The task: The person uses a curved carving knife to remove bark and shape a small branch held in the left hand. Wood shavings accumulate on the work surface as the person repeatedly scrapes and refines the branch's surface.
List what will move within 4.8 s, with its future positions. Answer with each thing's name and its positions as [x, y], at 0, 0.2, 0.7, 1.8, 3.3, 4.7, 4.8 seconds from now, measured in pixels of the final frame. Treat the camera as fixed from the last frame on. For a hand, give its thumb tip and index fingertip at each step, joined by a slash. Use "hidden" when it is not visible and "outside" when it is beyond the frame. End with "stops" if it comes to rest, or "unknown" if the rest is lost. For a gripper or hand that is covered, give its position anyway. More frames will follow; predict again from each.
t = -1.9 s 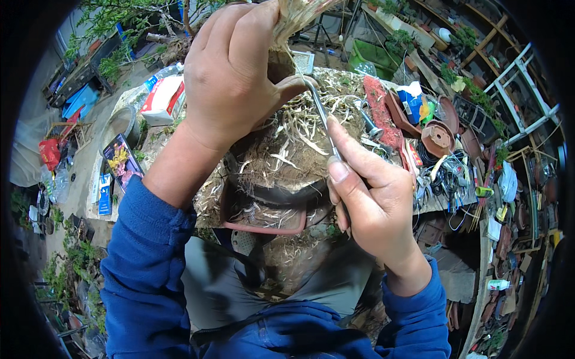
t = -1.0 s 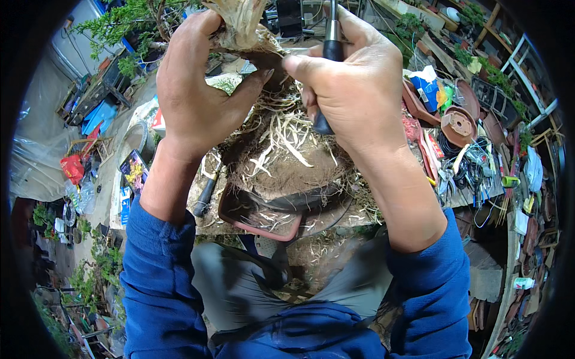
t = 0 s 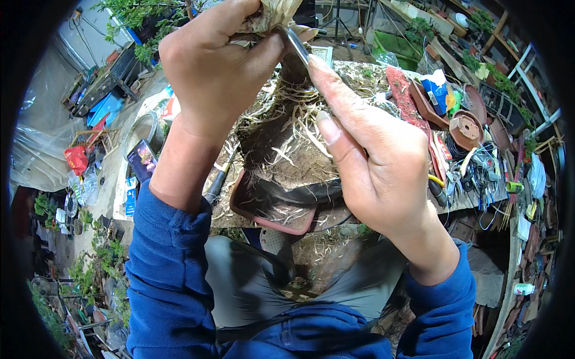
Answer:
bonsai tree with carved trunk in black pot: [291, 70] [289, 69] [291, 71] [293, 51] [289, 68] [293, 50] [297, 53]
curved carving knife with black handle: [307, 61] [301, 58] [305, 56] [338, 53] [295, 51] [351, 64] [344, 46]
left hand: [284, 23]/outside [283, 24]/[271, 7] [273, 32]/outside [277, 61]/[258, 7] [266, 31]/[251, 6] [288, 48]/[279, 4] [289, 45]/[281, 7]
right hand: [335, 125]/[321, 75] [330, 129]/[312, 80] [353, 133]/[323, 80] [304, 53]/[317, 16] [341, 122]/[309, 71] [310, 60]/[347, 9] [310, 45]/outside

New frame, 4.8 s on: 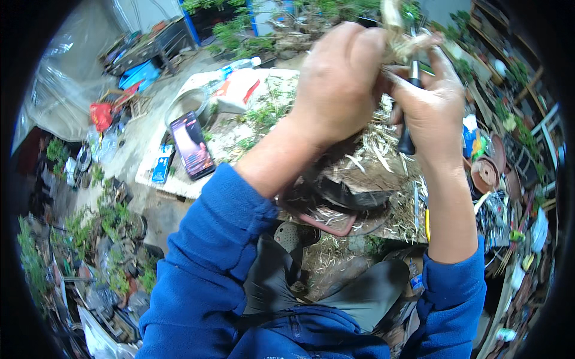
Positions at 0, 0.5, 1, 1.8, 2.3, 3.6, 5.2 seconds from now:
bonsai tree with carved trunk in black pot: [382, 81] [384, 79] [382, 100] [379, 94] [385, 98] [381, 94] [373, 80]
curved carving knife with black handle: [414, 85] [425, 106] [410, 126] [389, 78] [397, 80] [432, 126] [397, 105]
left hand: [374, 71]/[384, 41] [375, 69]/[384, 40] [382, 64]/[389, 34] [382, 62]/[393, 33] [381, 63]/[390, 38] [364, 81]/[358, 29] [359, 77]/[360, 31]
right hand: [392, 77]/[408, 40] [404, 82]/[407, 72] [409, 130]/[409, 92] [409, 136]/[395, 86] [432, 143]/[406, 89] [416, 88]/[417, 83] [400, 63]/[392, 60]

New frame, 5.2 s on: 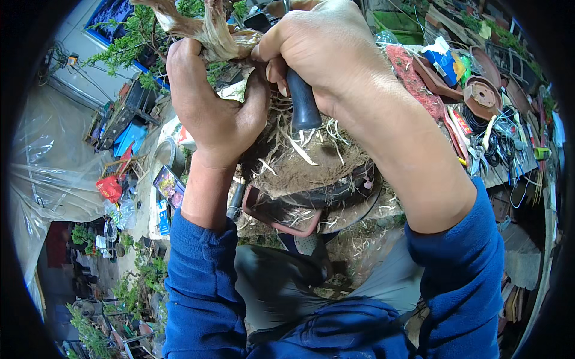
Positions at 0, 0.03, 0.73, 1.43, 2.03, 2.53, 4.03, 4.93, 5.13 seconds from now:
bonsai tree with carved trunk in black pot: [265, 67] [265, 68] [262, 67] [282, 71] [291, 69] stops
curved carving knife with black handle: [296, 79] [296, 79] [295, 82] [352, 98] [316, 165] [298, 145] [261, 111] [242, 159] [291, 164]
reddish rectangular bonsai tray: [283, 212] [283, 212] [283, 212] [283, 212] [277, 206] [268, 206] stops
left hand: [255, 73]/[212, 35] [254, 73]/[212, 35] [251, 77]/[210, 36] [241, 75]/[210, 34] [244, 63]/[225, 18] [227, 68]/[224, 18] [241, 46]/[235, 28] [185, 82]/[215, 27] [167, 61]/[210, 38]
right hand: [267, 34]/[260, 38] [265, 34]/[256, 36] [266, 39]/[259, 47] [325, 53]/[315, 65] [295, 123]/[271, 116] [281, 91]/[252, 86] [243, 100]/[234, 112] [237, 165]/[224, 122] [265, 107]/[242, 110]

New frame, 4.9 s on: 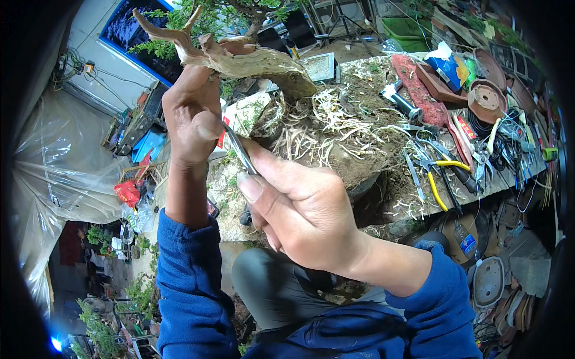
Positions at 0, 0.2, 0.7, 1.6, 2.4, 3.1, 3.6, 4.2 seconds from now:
bonsai tree with carved trunk in black pot: [295, 83] [296, 83] [298, 79] [298, 81] [256, 92] [276, 92] [276, 92] [278, 76]
curved carving knife with black handle: [250, 169] [292, 172] [283, 166] [285, 194] [404, 160] [386, 197] stops
hooked carving knife with brass ferrule: [247, 214] [247, 214] [247, 214] [247, 214] [247, 214] [253, 195] [242, 248] [260, 152]
reddish rectangular bonsai tray: [270, 209] [270, 209] [270, 206] [296, 215] [296, 215] [296, 215] [296, 215] [270, 233]
left hand: [199, 104]/[223, 53] [184, 83]/[220, 61] [258, 64]/[246, 58] [187, 79]/[223, 51] [219, 77]/[207, 64] [256, 202]/[244, 204] [253, 270]/[248, 265] [239, 69]/[138, 24]
right hand: [243, 174]/[234, 137] [266, 125]/[249, 126] [257, 108]/[262, 148] [295, 203]/[273, 168] [397, 163]/[404, 156] [418, 248]/[419, 237] [282, 279]/[280, 244] [267, 157]/[287, 95]

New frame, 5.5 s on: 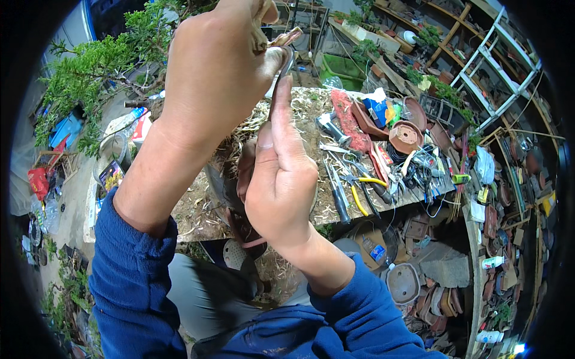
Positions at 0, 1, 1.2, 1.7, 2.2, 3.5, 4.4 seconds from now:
bonsai tree with carved trunk in black pot: [261, 67] [246, 76] [250, 75] [248, 75] [253, 85] [240, 94] [250, 94]
hooked carving knife with brass ferrule: [272, 112] [267, 121] [271, 114] [278, 71] [271, 130] [297, 85] [313, 98]
reddish rectangular bonsai tray: [247, 226] [247, 226] [247, 226] [247, 226] [247, 226] [271, 222] [257, 216]
left hand: [274, 47]/[266, 23] [262, 74]/outside [273, 58]/outside [273, 53]/[257, 18] [270, 59]/outside [235, 101]/outside [230, 86]/outside
right hand: [271, 137]/[291, 80] [267, 133]/[288, 84] [268, 125]/[291, 78] [255, 144]/[280, 84] [265, 147]/[276, 98] [276, 61]/[278, 70] [274, 98]/[290, 76]

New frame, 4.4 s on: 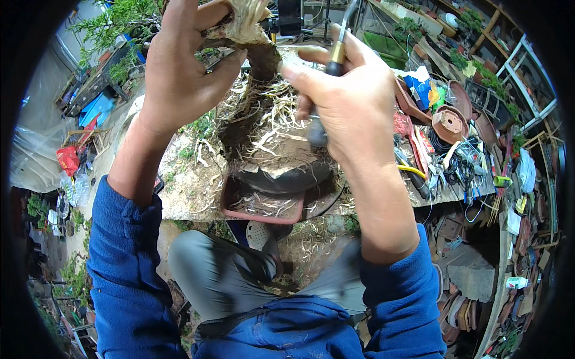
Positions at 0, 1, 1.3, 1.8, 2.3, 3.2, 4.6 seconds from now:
bonsai tree with carved trunk in black pot: [262, 61] [258, 51] [258, 51] [258, 50] [270, 47] [257, 54] [257, 53]
hooked carving knife with brass ferrule: [336, 63] [302, 53] [323, 56] [310, 60] [319, 68] [299, 52] [276, 29]
left hand: [234, 51]/outside [219, 40]/outside [239, 56]/[251, 75] [264, 72]/[267, 87] [272, 75]/[273, 85] [255, 81]/[259, 90] [269, 21]/outside
right hand: [284, 61]/[307, 38] [268, 67]/[285, 26] [287, 45]/[296, 37] [275, 25]/[275, 18] [293, 31]/[292, 25] [264, 40]/[277, 28] [263, 97]/[280, 32]

